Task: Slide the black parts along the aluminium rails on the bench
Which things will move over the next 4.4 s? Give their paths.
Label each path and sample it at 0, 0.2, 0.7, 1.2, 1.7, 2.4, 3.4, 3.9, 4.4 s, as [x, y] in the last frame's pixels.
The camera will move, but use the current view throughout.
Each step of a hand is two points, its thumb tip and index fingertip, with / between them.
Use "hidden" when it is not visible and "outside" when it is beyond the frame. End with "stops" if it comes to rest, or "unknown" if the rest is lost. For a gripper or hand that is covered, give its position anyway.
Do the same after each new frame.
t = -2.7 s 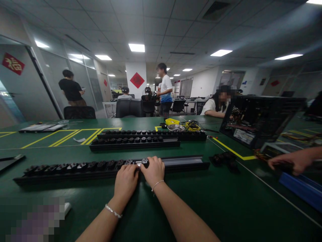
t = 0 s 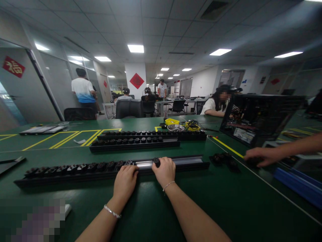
small black plastic part: [156, 162] [157, 162] [159, 161] [161, 162] [164, 161] [166, 161] [169, 160] [171, 160] [173, 160]
right hand: [155, 163]/[158, 164] [156, 163]/[159, 163] [158, 162]/[160, 163] [159, 162]/[161, 163] [163, 162]/[165, 163] [165, 162]/[167, 162] [168, 161]/[170, 162] [170, 161]/[172, 161] [172, 161]/[174, 162]

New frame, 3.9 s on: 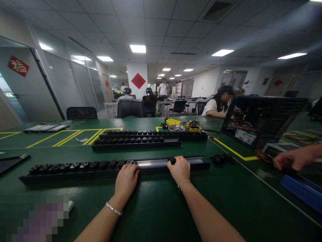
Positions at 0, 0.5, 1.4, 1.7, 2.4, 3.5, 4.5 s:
small black plastic part: [172, 160] [174, 160] [175, 161] [175, 161] [179, 160] [184, 159] [187, 159]
right hand: [171, 161]/[173, 161] [173, 161]/[175, 162] [174, 161]/[175, 162] [174, 161]/[175, 162] [178, 161]/[179, 162] [182, 160]/[184, 162] [185, 160]/[187, 161]

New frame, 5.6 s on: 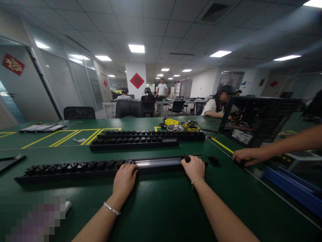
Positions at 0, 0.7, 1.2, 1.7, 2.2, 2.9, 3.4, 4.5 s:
small black plastic part: [187, 159] [189, 159] [191, 159] [193, 159] [194, 158] [196, 158] [200, 158] [217, 160]
right hand: [185, 159]/[187, 159] [187, 159]/[190, 159] [188, 159]/[191, 160] [190, 159]/[192, 160] [192, 159]/[194, 158] [194, 159]/[197, 156] [197, 158]/[200, 156] [213, 159]/[217, 159]

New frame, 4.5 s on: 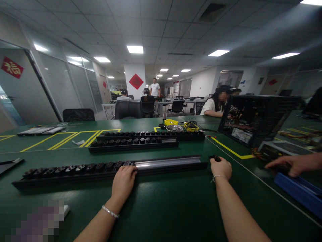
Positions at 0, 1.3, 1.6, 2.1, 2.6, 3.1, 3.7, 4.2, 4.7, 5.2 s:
small black plastic part: [128, 164] [128, 165] [128, 164] [130, 164] [132, 164] [135, 163] [140, 163] [142, 164] [147, 166] [153, 166]
left hand: [135, 172]/[137, 170] [120, 171]/[122, 165] [123, 170]/[124, 165] [123, 170]/[125, 166] [124, 170]/[127, 165] [127, 170]/[130, 166] [133, 171]/[134, 170] [137, 173]/[137, 171] [140, 175]/[140, 174] [142, 176]/[141, 175]
right hand: [212, 158]/[217, 158] [126, 167]/[131, 161] [126, 166]/[130, 162] [128, 166]/[131, 163] [131, 166]/[134, 164] [134, 166]/[137, 163] [140, 165]/[142, 162] [140, 166]/[144, 164] [146, 167]/[149, 165] [152, 168]/[155, 166]

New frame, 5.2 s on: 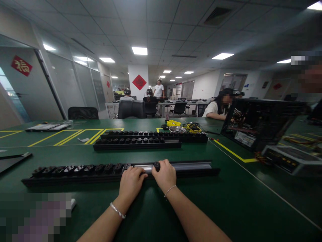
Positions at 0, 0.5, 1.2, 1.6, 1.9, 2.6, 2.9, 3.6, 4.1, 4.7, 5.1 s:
small black plastic part: [156, 165] [157, 166] [157, 166] [158, 165] [158, 165] [159, 165] [159, 164] [160, 162] [163, 160] [164, 160] [167, 160]
long aluminium rail with black parts: [123, 173] [123, 174] [123, 173] [123, 173] [123, 173] [123, 173] [122, 172] [125, 171] [128, 167] stops
left hand: [146, 174]/[144, 174] [146, 175]/[145, 174] [144, 175]/[145, 174] [143, 175]/[149, 173] [143, 175]/[148, 172] [143, 175]/[148, 173] [143, 175]/[148, 172] [145, 172]/[148, 170] [146, 169]/[149, 167] stops
right hand: [155, 167]/[158, 166] [156, 167]/[158, 167] [156, 167]/[158, 167] [157, 167]/[160, 166] [158, 166]/[160, 165] [158, 167]/[160, 165] [158, 166]/[160, 165] [159, 164]/[161, 163] [162, 161]/[165, 161] [163, 160]/[165, 161] [166, 160]/[168, 161]

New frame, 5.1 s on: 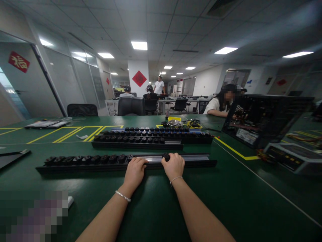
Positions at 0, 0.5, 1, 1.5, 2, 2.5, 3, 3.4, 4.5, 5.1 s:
small black plastic part: [167, 157] [171, 157] [172, 156] [172, 157] [173, 157] [176, 156] [178, 157] [181, 156] [185, 155] [186, 156]
right hand: [165, 157]/[167, 158] [170, 157]/[172, 158] [171, 157]/[173, 156] [170, 157]/[174, 157] [171, 157]/[174, 157] [174, 157]/[176, 157] [176, 157]/[178, 158] [178, 156]/[181, 157] [183, 156]/[186, 156] [184, 156]/[187, 157]

